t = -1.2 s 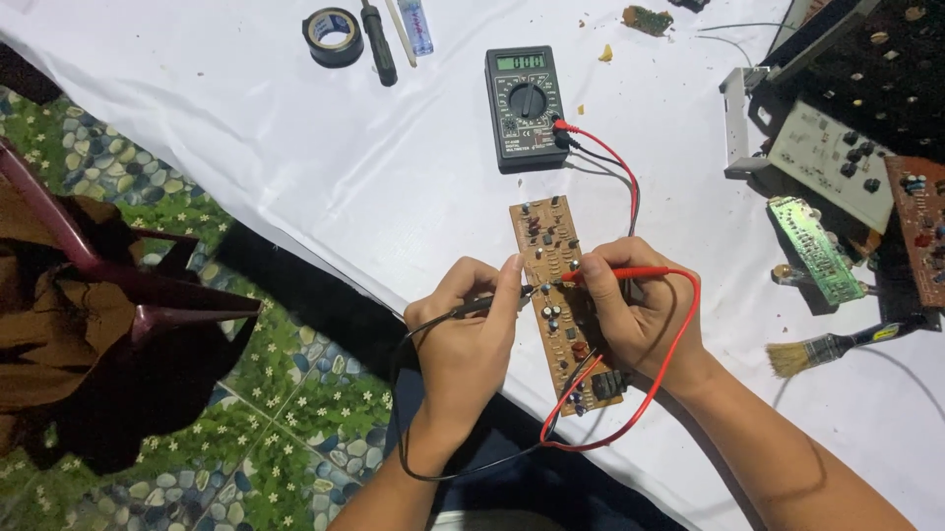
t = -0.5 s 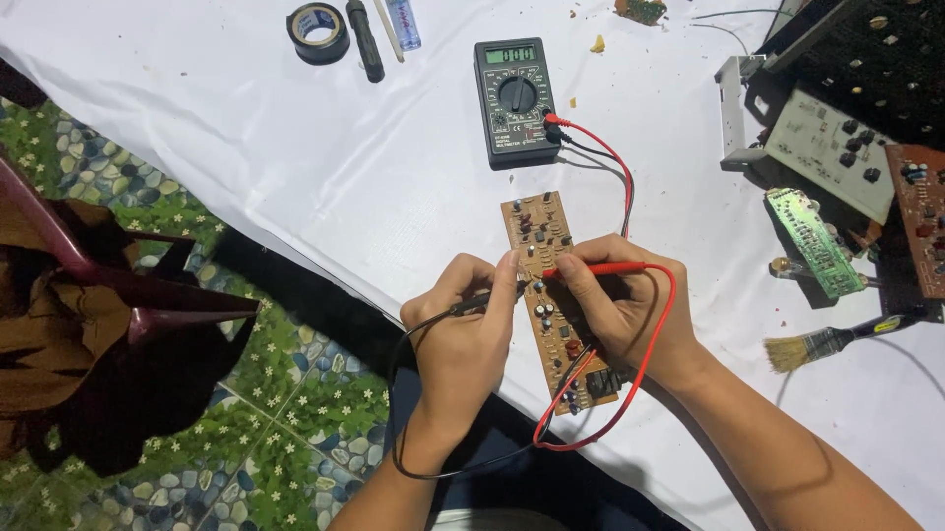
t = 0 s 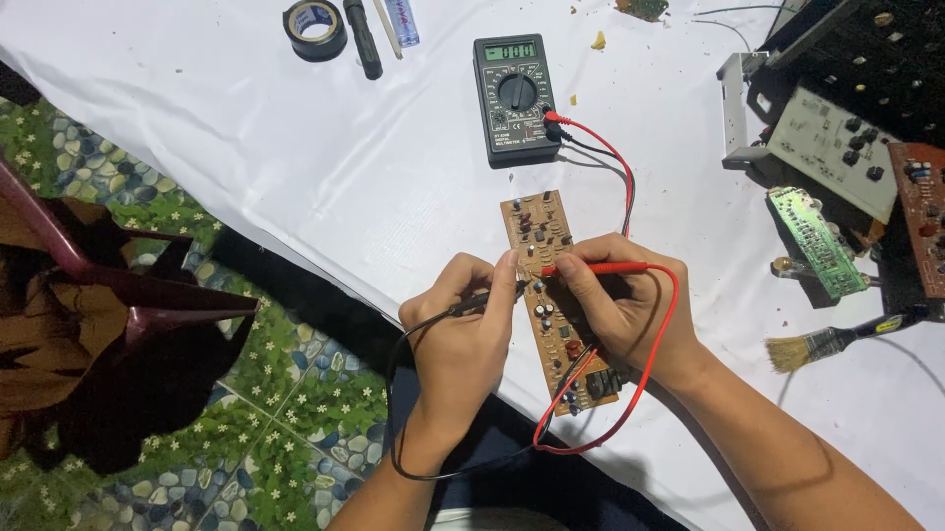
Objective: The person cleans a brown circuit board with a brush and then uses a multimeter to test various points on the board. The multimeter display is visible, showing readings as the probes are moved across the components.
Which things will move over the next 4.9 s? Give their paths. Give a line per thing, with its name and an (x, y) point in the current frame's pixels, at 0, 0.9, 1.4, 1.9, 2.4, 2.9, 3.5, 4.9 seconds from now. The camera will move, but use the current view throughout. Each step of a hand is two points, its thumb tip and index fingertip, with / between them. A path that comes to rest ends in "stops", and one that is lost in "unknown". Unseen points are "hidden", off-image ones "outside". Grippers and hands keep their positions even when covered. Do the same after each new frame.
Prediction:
red multimeter probe: (594, 268) (631, 279) (629, 281) (629, 279) (624, 279) (637, 273) stops
black multimeter probe: (487, 298) (499, 295) (504, 286) (517, 308) (518, 305) (516, 302) (527, 292) (527, 295)
left hand: (511, 256)/(504, 300) (523, 256)/(519, 299) (527, 244)/(520, 286) (547, 269)/(540, 310) (549, 265)/(541, 307) (550, 263)/(546, 300) (554, 252)/(551, 292) (556, 247)/(549, 289)
right hand: (556, 253)/(560, 271) (611, 259)/(603, 279) (605, 260)/(599, 279) (604, 260)/(597, 278) (596, 262)/(592, 277) (612, 253)/(603, 273) stops

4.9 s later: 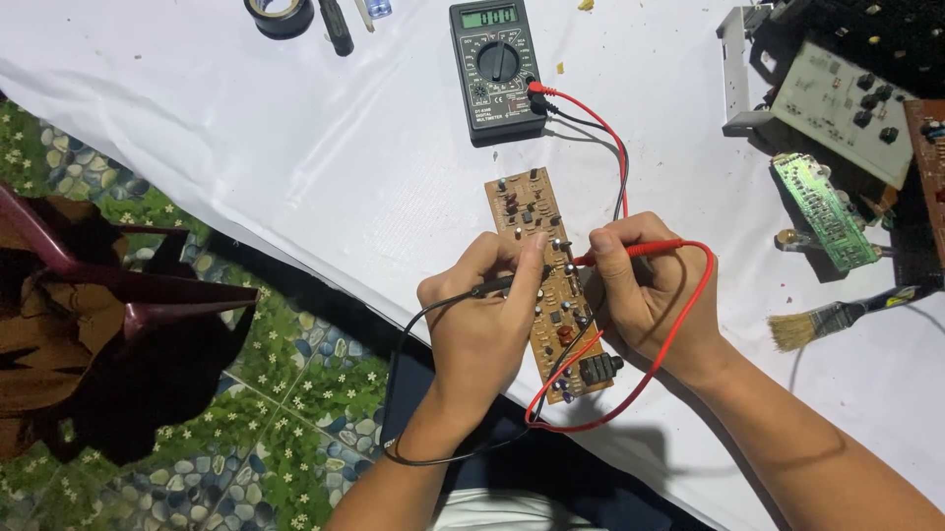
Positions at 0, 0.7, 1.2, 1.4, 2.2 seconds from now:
red multimeter probe: (623, 252) (624, 246) (615, 230) (631, 232) (601, 275)
black multimeter probe: (511, 282) (510, 279) (511, 275) (509, 277) (470, 303)
left hand: (540, 229)/(534, 275) (538, 234)/(532, 278) (540, 232)/(533, 273) (538, 235)/(532, 278) (498, 261)/(493, 301)
right hand: (603, 231)/(593, 254) (598, 231)/(589, 258) (592, 207)/(590, 242) (606, 209)/(593, 249) (573, 258)/(573, 275)

